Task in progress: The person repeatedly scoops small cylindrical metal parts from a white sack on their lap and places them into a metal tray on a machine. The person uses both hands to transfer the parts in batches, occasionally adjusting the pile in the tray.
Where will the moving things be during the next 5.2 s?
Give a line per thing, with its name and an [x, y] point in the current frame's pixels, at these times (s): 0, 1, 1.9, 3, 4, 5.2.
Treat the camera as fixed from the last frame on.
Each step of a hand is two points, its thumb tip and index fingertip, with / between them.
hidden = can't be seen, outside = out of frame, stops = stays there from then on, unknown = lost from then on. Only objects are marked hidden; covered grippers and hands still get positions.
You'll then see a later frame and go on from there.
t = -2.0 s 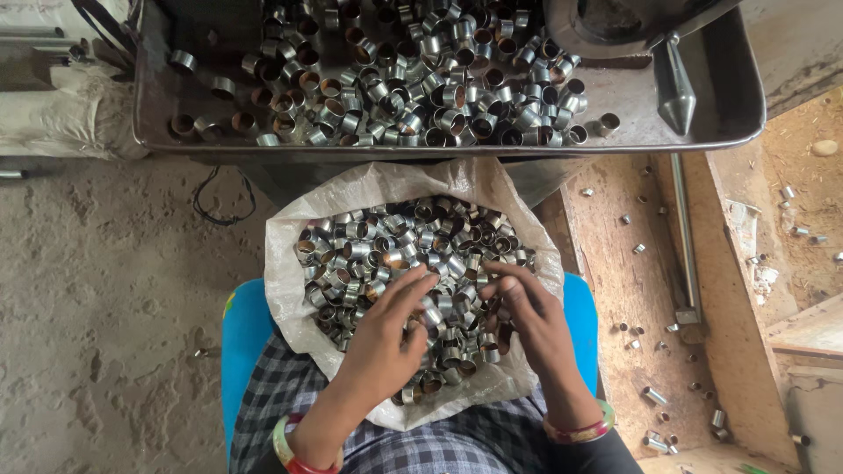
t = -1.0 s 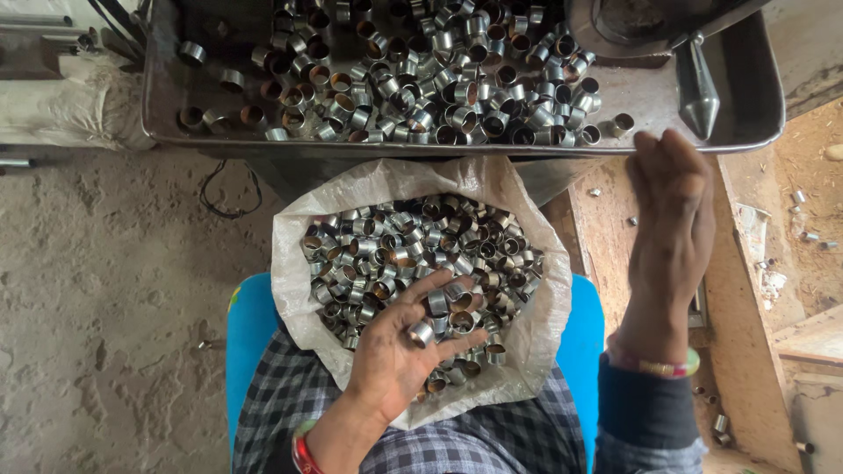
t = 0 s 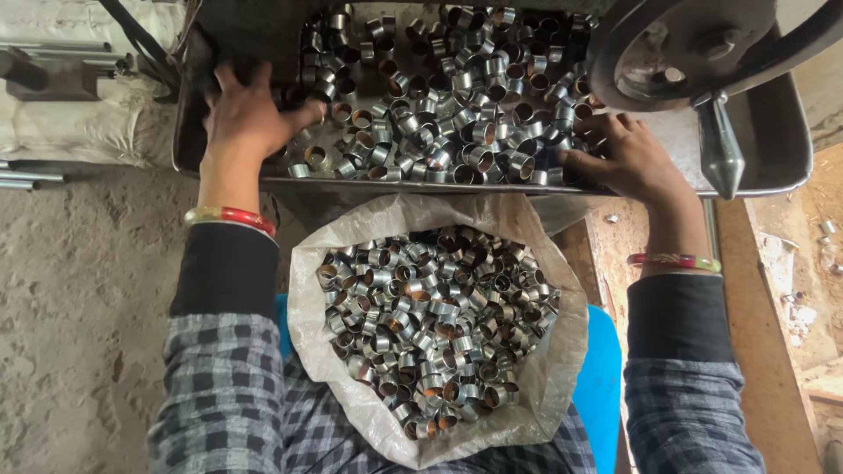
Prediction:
handful of shiny metal rings: [270, 105] [401, 253] hidden hidden hidden hidden
handful of shiny metal rings: [580, 145] [611, 249] [597, 318] [524, 352] [510, 340] hidden
handful of shiny metal rings: hidden hidden hidden [374, 213] [469, 356] hidden
left hand: [319, 115]/[264, 69] [372, 230]/[397, 227] [384, 189]/[368, 170] [347, 203]/[365, 183] [457, 341]/[480, 334] [370, 170]/[359, 130]
right hand: [563, 161]/[589, 129] [622, 201]/[598, 194] [627, 265]/[595, 276] [552, 310]/[508, 309] [516, 329]/[507, 312] [577, 165]/[581, 125]

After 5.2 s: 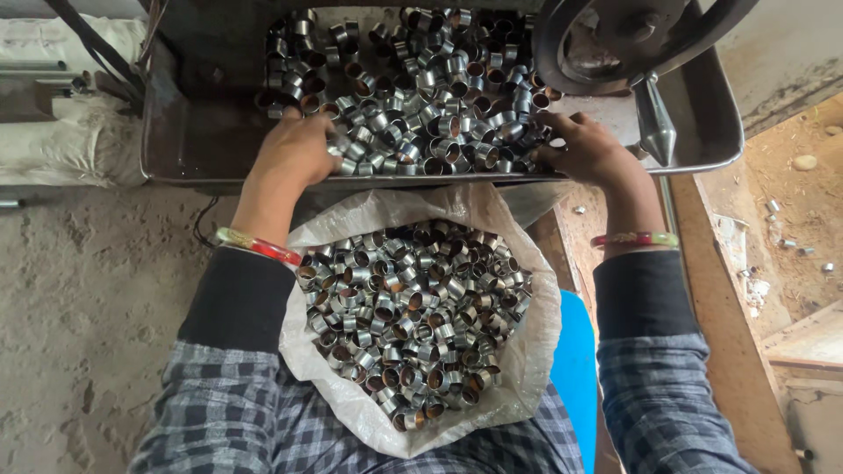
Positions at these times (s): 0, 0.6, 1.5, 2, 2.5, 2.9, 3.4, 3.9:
single shiny metal ring: hidden hidden hidden [370, 322] [352, 310] [334, 298] hidden hidden
left hand: [344, 167]/[331, 130] [322, 137]/[342, 132] [365, 319]/[380, 289] [360, 327]/[373, 295] [337, 320]/[353, 292] [320, 309]/[332, 312] [365, 96]/[366, 68] [345, 46]/[333, 50]
right hand: [537, 156]/[539, 119] [621, 90]/[609, 99] [607, 142]/[632, 119] [771, 116]/[793, 104] outside outside [490, 94]/[490, 56] [423, 53]/[442, 35]

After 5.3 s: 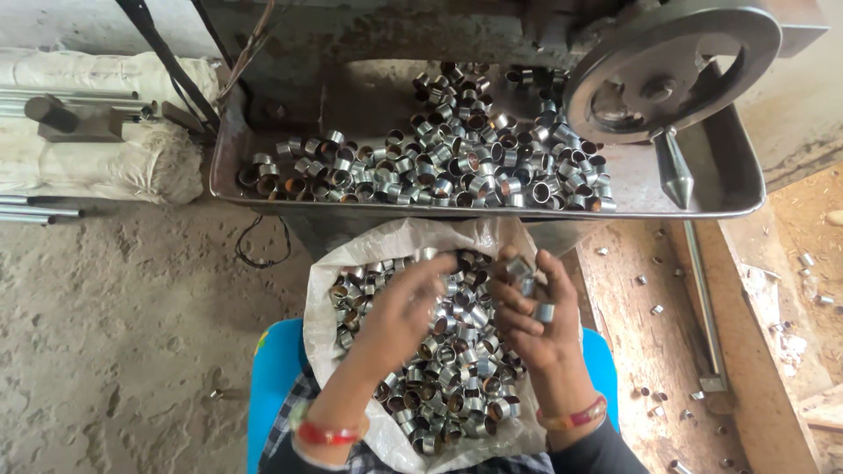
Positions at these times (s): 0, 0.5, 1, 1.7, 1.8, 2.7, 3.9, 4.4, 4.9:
handful of shiny metal rings: [527, 286] [518, 315] [511, 316] [523, 326] [527, 324] hidden hidden hidden hidden
handful of shiny metal rings: hidden hidden hidden hidden hidden hidden [258, 142] [455, 312] [400, 324]
left hand: [439, 283]/[449, 261] [446, 350]/[467, 319] [449, 355]/[457, 337] [470, 354]/[474, 328] [474, 366]/[478, 340] [381, 305]/[419, 300] [267, 144]/[264, 124] [443, 317]/[460, 295] [392, 319]/[402, 304]
right hand: [545, 254]/[513, 256] [536, 293]/[515, 290] [549, 286]/[506, 280] [558, 294]/[521, 289] [562, 290]/[525, 284] [518, 331]/[510, 282] [520, 317]/[469, 312] [518, 321]/[467, 320] [526, 234]/[559, 182]

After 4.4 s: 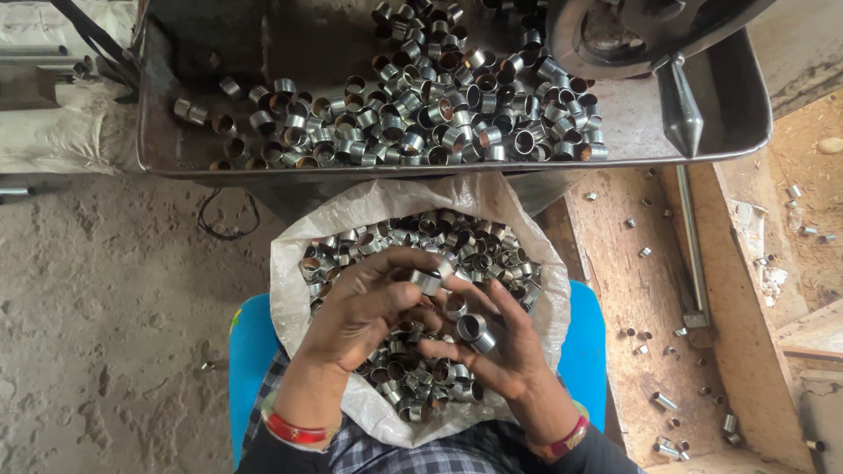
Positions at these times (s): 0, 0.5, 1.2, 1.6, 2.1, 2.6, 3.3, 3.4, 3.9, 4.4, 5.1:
handful of shiny metal rings: [425, 279] [368, 294] [372, 299] [404, 295] [440, 305] hidden hidden hidden hidden hidden hidden
handful of shiny metal rings: hidden hidden [457, 90] [484, 160] [469, 275] [519, 269] [513, 293] [509, 296] [511, 317] [492, 287] hidden
handful of shiny metal rings: hidden hidden hidden hidden hidden hidden [263, 86] [262, 87] [254, 80] [390, 261] hidden
left hand: [411, 287]/[431, 259] [357, 289]/[370, 271] [358, 283]/[378, 271] [378, 274]/[405, 262] [446, 295]/[448, 275] [419, 303]/[440, 278] [306, 97]/[268, 73] [296, 100]/[263, 73] [255, 78]/[255, 64] [389, 260]/[401, 243] [318, 149]/[280, 103]
right hand: [499, 281]/[445, 283] [506, 185]/[542, 121] [445, 95]/[449, 61] [507, 104]/[487, 111] [482, 266]/[462, 255] [544, 242]/[511, 244] [525, 266]/[498, 276] [520, 270]/[493, 280] [522, 291]/[494, 299] [491, 298]/[481, 266] [494, 313]/[490, 263]

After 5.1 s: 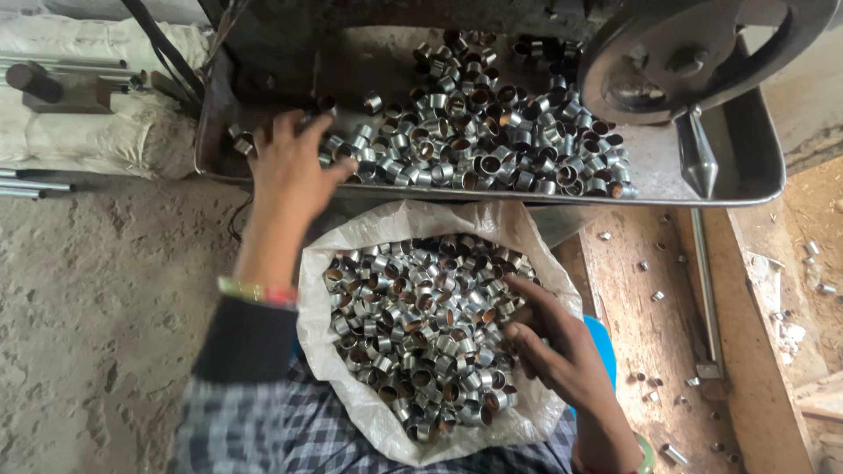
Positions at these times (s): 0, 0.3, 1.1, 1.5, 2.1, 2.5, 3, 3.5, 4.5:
handful of shiny metal rings: hidden [324, 129] [364, 218] [397, 275] hidden hidden hidden hidden hidden
left hand: [356, 163]/[326, 120] [329, 159]/[329, 117] [326, 190]/[361, 183] [377, 262]/[403, 227] [394, 298]/[405, 273] [409, 316]/[404, 307] [417, 339]/[414, 321] [322, 198]/[319, 190] [344, 151]/[324, 131]
right hand: [512, 329]/[510, 281] [527, 328]/[514, 303] [497, 331]/[474, 336] [510, 332]/[489, 339] [501, 342]/[489, 311] [464, 348]/[463, 315] [456, 365]/[464, 316] [766, 367]/[726, 340] [589, 181]/[605, 146]

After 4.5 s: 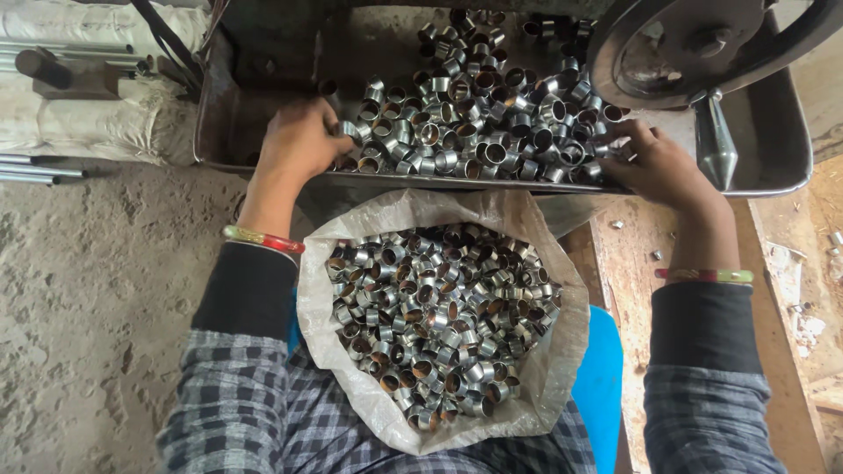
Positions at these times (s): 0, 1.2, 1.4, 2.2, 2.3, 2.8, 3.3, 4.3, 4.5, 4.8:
handful of shiny metal rings: [323, 132] [431, 286] [447, 305] hidden hidden hidden hidden hidden hidden hidden
handful of shiny metal rings: [616, 149] [508, 289] [530, 299] [468, 455] [467, 466] [466, 440] [512, 346] [515, 314] hidden hidden
handful of shiny metal rings: hidden hidden hidden hidden hidden [353, 113] [417, 221] [469, 311] [465, 323] hidden
left hand: [345, 139]/[325, 118] [447, 297]/[444, 269] [441, 319]/[426, 284] [396, 119]/[383, 90] [395, 96]/[375, 64] [365, 114]/[349, 89] [405, 210]/[408, 189] [484, 323]/[486, 294] [470, 336]/[470, 300] [348, 164]/[315, 120]
right hand: [599, 167]/[617, 130] [514, 258]/[485, 254] [559, 263]/[525, 263] [465, 429]/[440, 459] [458, 432]/[434, 460] [480, 407]/[448, 422] [527, 323]/[496, 306] [515, 322]/[508, 273] [576, 298]/[570, 257] [661, 180]/[671, 139]

